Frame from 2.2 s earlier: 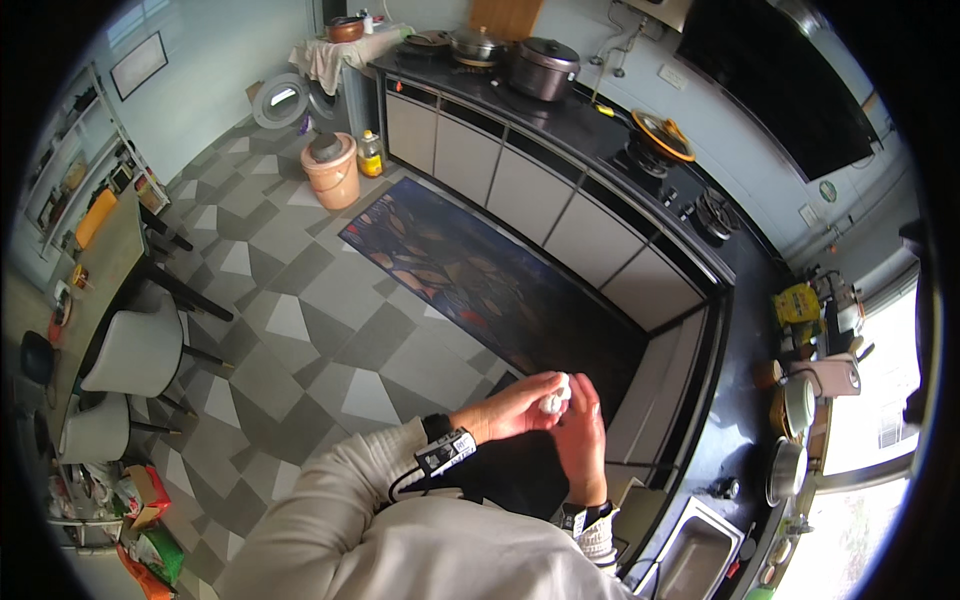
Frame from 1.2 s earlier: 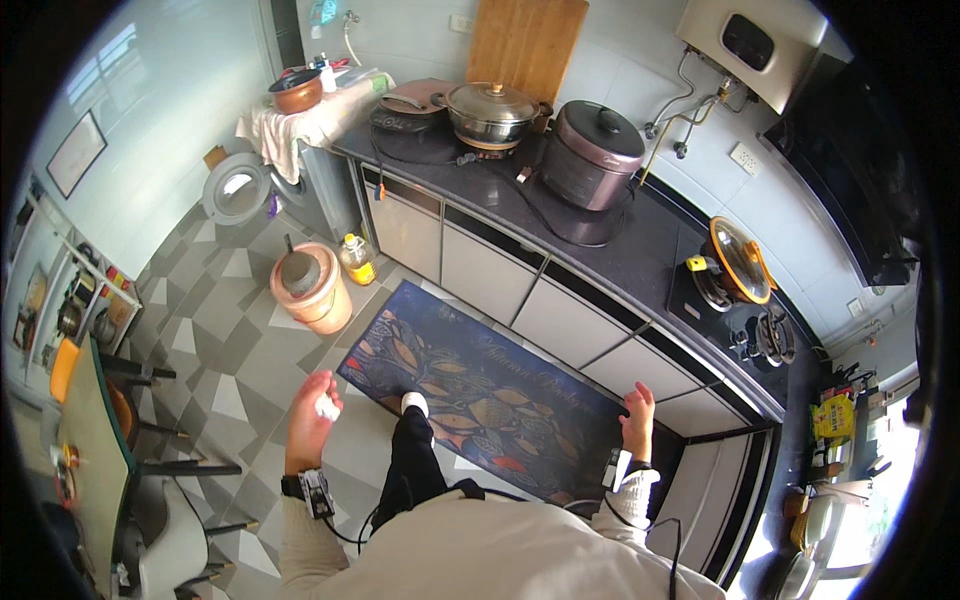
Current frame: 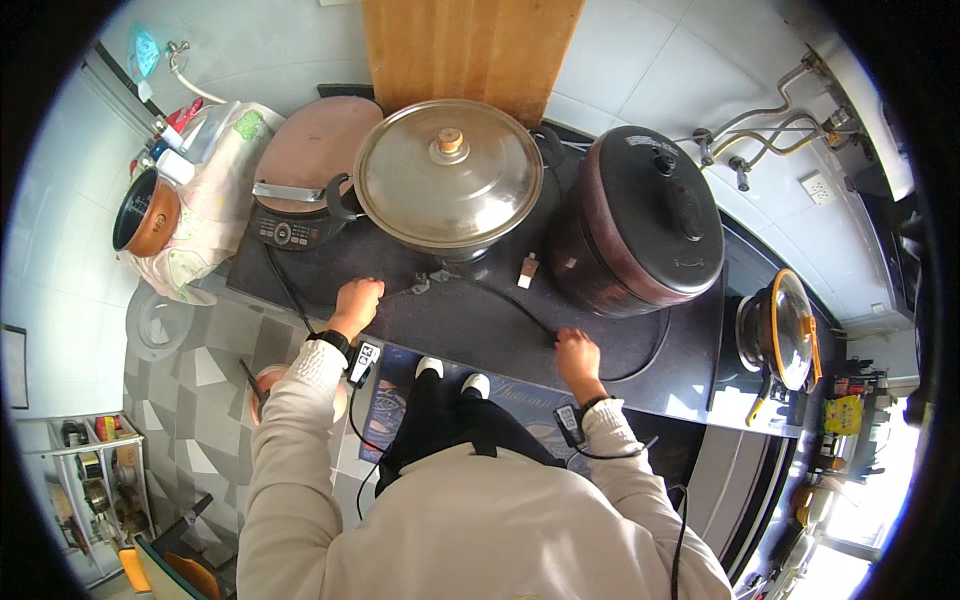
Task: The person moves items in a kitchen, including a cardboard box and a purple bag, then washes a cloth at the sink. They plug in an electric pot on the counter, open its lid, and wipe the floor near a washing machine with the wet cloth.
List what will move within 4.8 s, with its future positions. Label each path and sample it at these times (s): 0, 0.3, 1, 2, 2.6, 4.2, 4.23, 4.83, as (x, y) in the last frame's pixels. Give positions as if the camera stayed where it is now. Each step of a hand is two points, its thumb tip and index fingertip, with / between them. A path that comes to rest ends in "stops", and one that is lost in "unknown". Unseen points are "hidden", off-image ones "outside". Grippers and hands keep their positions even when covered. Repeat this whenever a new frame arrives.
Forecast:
steel electric pot with black handles: (449, 192) (449, 192) (448, 184) (426, 218) (401, 234) stops
steel pot lid with wooden knob: (449, 169) (449, 169) (448, 171) (425, 207) (401, 219) stops
black griddle power cord with plug: (418, 285) (378, 297) (376, 294) hidden hidden hidden hidden hidden
black pressure cooker power cord with plug: (444, 276) (510, 312) (528, 328) (528, 328) (528, 328) hidden hidden hidden
left hand: (373, 297)/(373, 296) (342, 299)/(343, 298) (352, 211)/(353, 223) (333, 165)/(335, 168) (335, 147)/(345, 135) (260, 180)/(263, 177) (254, 198)/(257, 195) (262, 270)/(274, 261)
right hand: (560, 346)/(565, 340) (621, 373)/(625, 371) (527, 126)/(552, 120) (526, 268)/(540, 266) (470, 349)/(468, 320) (452, 220)/(452, 219) (450, 222)/(451, 220) (461, 223)/(463, 209)

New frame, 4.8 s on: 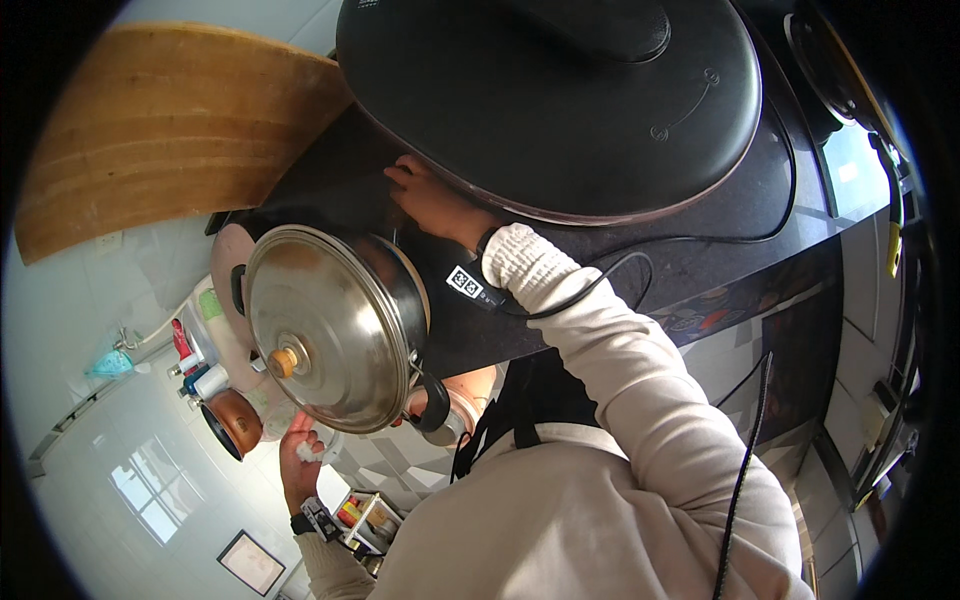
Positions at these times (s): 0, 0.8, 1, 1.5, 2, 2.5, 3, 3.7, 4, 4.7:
white crumpled cloth: (309, 450) (314, 449) (315, 448) (319, 444) (328, 447) (336, 442) (345, 436) (363, 421) (364, 417) hidden
left hand: (304, 434)/(308, 409) (309, 430)/(310, 405) (310, 430)/(311, 406) (313, 425)/(308, 416) (318, 420)/(321, 419) (323, 413)/(328, 414) (322, 411)/(332, 413) (353, 401)/(357, 393) (350, 400)/(349, 382) (358, 396)/(358, 390)
right hand: (400, 208)/(388, 194) (417, 223)/(385, 194) (415, 230)/(385, 200) (393, 216)/(385, 198) (406, 201)/(401, 195) (424, 218)/(396, 205) (407, 219)/(392, 187) (435, 172)/(424, 160) (430, 137)/(412, 122) (288, 301)/(263, 282)

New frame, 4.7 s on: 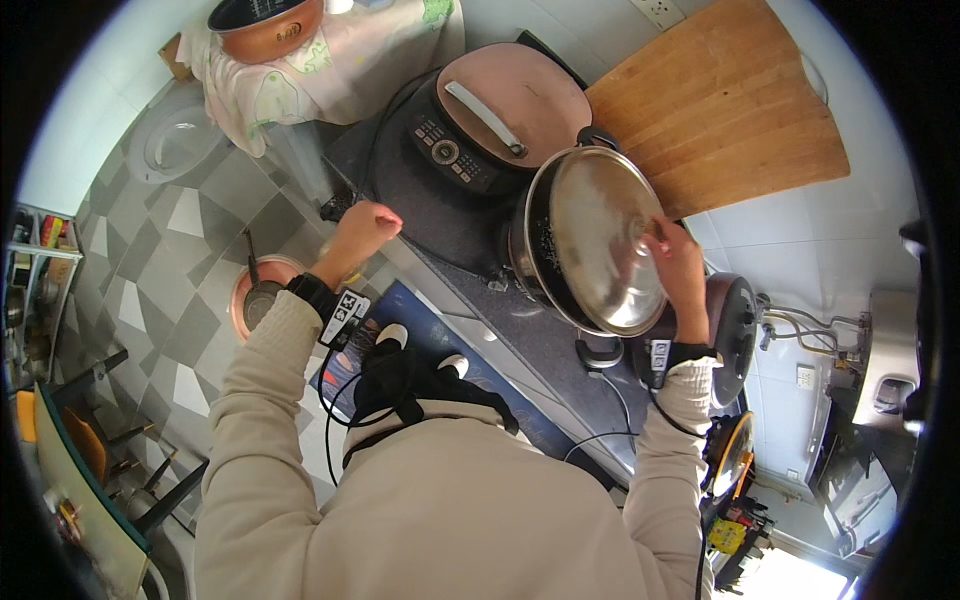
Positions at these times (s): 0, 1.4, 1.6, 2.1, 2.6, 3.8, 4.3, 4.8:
white crumpled cloth: hidden hidden hidden hidden hidden (441, 41) outside hidden
power cord with blue and orange plug: hidden (333, 256) (333, 256) (333, 256) (333, 256) (485, 64) outside outside
black griddle power cord with plug: (497, 283) (481, 291) (482, 289) (486, 205) (489, 284) stops
left hand: (398, 226)/(398, 223) (444, 283)/(444, 281) (439, 280)/(447, 274) (446, 219)/(449, 211) (456, 279)/(462, 268) (466, 7)/(478, 17) outside outside
right hand: (649, 238)/(658, 218) (634, 263)/(657, 228) (701, 402)/(702, 361) (687, 383)/(695, 361) (680, 282)/(674, 259) (475, 42)/(473, 7) outside/(481, 12) (511, 5)/(514, 4)

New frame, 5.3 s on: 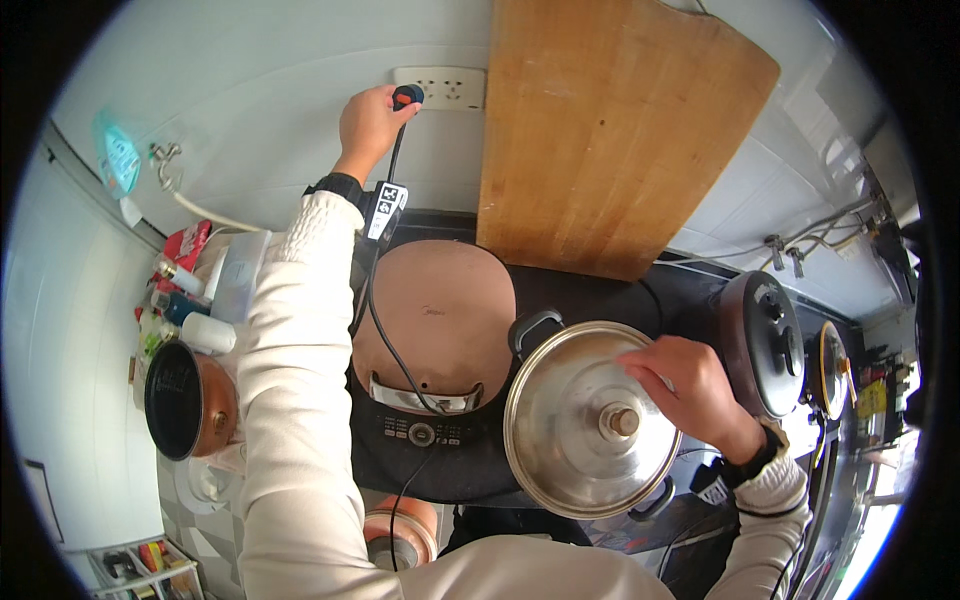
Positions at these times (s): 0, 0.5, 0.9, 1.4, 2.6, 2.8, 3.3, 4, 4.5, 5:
white crumpled cloth: hidden hidden hidden hidden hidden hidden (620, 542) (691, 532) (700, 533) (704, 539)
black griddle power cord with plug: (539, 482) (539, 482) (539, 482) (539, 482) (539, 482) (539, 482) (539, 482) (509, 471) (480, 492) (480, 492)
left hand: (415, 108)/(395, 94) (424, 111)/(397, 97) (425, 113)/(398, 104) (424, 110)/(397, 107) (293, 351)/(284, 338) (341, 468)/(332, 454) (627, 547)/(624, 539) (466, 471)/(466, 467) (539, 474)/(525, 456) (538, 469)/(521, 452)
right hand: (637, 369)/(629, 359) (705, 393)/(700, 381) (708, 397)/(704, 385) (718, 412)/(715, 400) (716, 474)/(718, 456) (703, 482)/(703, 461) (624, 514)/(589, 526) (691, 518)/(688, 511) (701, 519)/(700, 515) (705, 525)/(704, 521)

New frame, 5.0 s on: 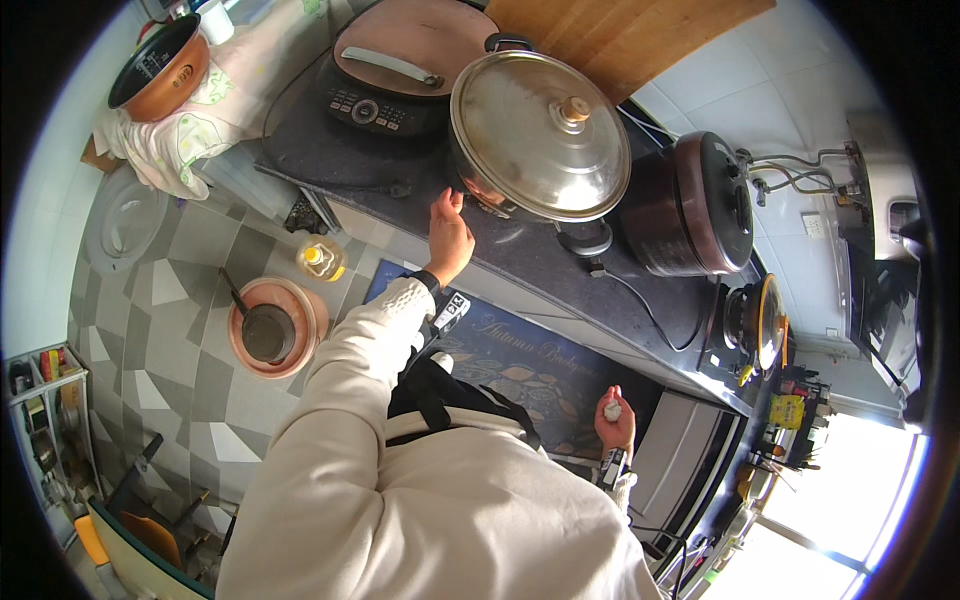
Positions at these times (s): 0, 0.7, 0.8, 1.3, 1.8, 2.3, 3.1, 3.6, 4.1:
white crumpled cloth: (612, 409) (614, 381) (617, 379) (612, 403) (606, 409) (533, 336) (209, 476) (145, 434) (93, 345)
left hand: (459, 227)/(449, 191) (448, 219)/(442, 186) (451, 216)/(444, 184) (442, 204)/(438, 171) (445, 192)/(436, 159) (549, 331)/(557, 323) (209, 477)/(209, 465) (144, 443)/(142, 424) (90, 359)/(95, 350)
right hand: (617, 392)/(617, 387) (617, 365)/(616, 357) (620, 364)/(619, 355) (617, 386)/(616, 379) (611, 391)/(610, 384) (554, 329)/(544, 323) (211, 483)/(197, 464) (145, 436)/(149, 428) (91, 327)/(93, 332)

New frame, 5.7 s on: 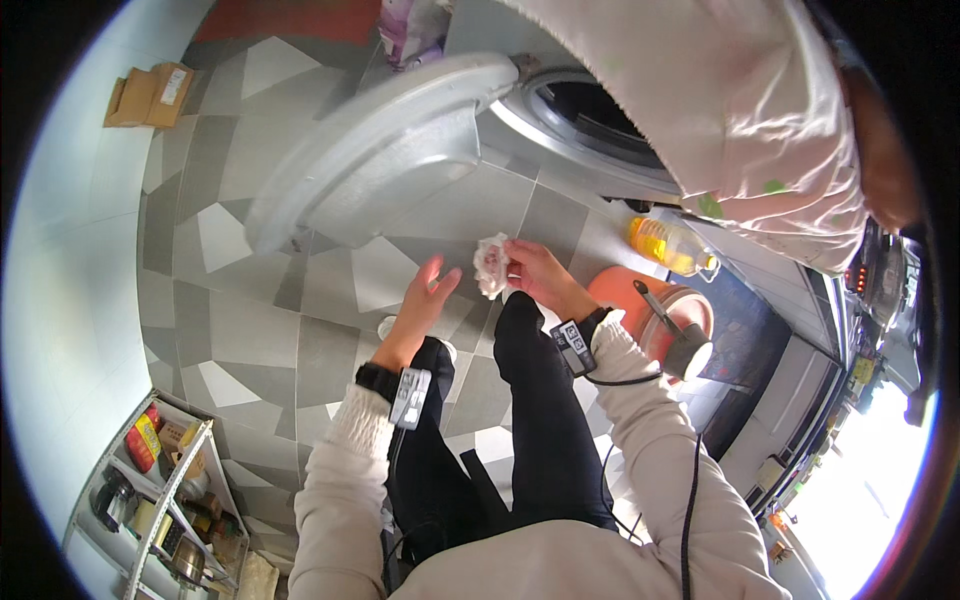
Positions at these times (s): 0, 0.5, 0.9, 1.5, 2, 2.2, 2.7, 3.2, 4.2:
white crumpled cloth: (492, 265) (480, 206) (465, 198) (444, 188) (448, 195) (447, 191) (559, 195) (584, 194) hidden
left hand: (443, 271)/(444, 267) (465, 194)/(474, 194) (438, 198)/(440, 196) (442, 189)/(445, 187) (424, 194)/(427, 191) (433, 198)/(431, 191) (480, 224)/(487, 212) (471, 226)/(477, 217) (457, 222)/(460, 217)
right hand: (513, 242)/(497, 247) (500, 190)/(489, 194) (490, 177)/(486, 185) (464, 196)/(455, 187) (473, 187)/(465, 188) (470, 186)/(459, 189) (555, 203)/(559, 202) (558, 184)/(575, 184) (503, 162)/(517, 152)

